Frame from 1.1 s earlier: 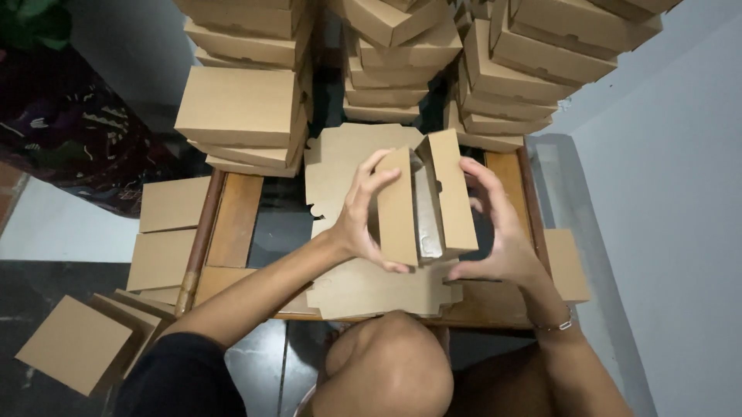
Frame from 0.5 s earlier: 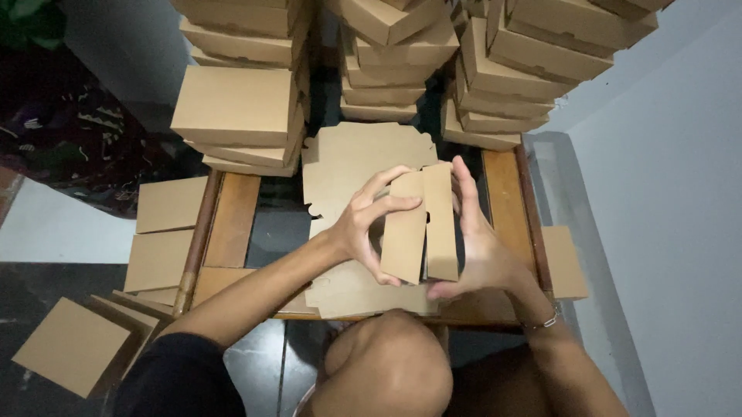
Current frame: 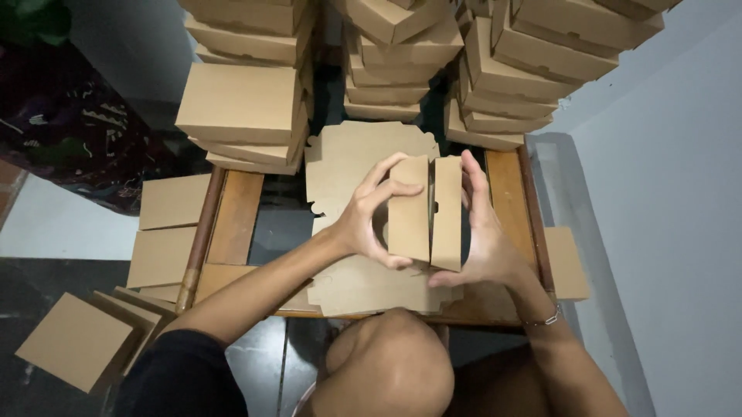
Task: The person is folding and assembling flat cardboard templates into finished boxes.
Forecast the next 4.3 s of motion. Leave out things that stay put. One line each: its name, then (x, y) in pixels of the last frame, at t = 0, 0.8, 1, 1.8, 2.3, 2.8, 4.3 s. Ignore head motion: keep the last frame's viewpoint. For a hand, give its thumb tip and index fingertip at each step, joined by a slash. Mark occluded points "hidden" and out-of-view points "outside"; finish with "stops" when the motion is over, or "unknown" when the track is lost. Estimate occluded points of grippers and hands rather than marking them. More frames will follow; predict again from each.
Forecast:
small brown cardboard box: (425, 213) (419, 196) (426, 185) (427, 192) (429, 187) (431, 163) (406, 218)
left hand: (411, 268)/(419, 190) (420, 263)/(415, 183) (410, 191)/(394, 157) (413, 203)/(388, 122) (416, 197)/(387, 129) (368, 246)/(345, 125) (425, 249)/(422, 176)
right hand: (427, 298)/(469, 154) (422, 273)/(462, 149) (446, 202)/(470, 150) (443, 211)/(466, 150) (446, 208)/(461, 170) (449, 201)/(474, 173) (417, 267)/(429, 185)

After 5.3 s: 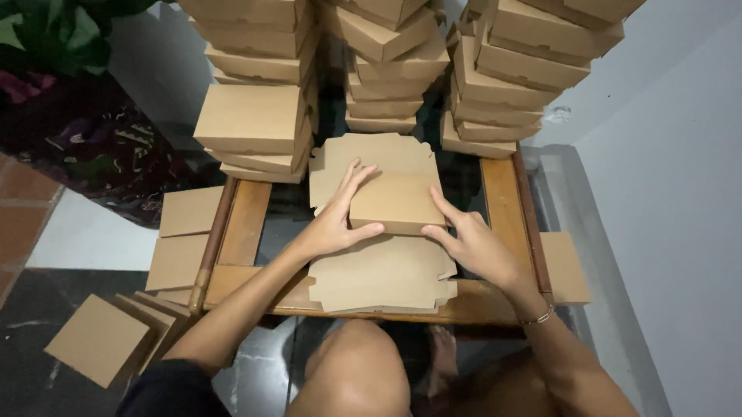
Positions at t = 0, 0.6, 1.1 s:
small brown cardboard box: (397, 203) (362, 180) (230, 99)
left hand: (388, 231)/(380, 166) (347, 232)/(337, 168) (215, 128)/(201, 83)
right hand: (429, 232)/(434, 187) (427, 232)/(434, 162) (398, 246)/(385, 204)

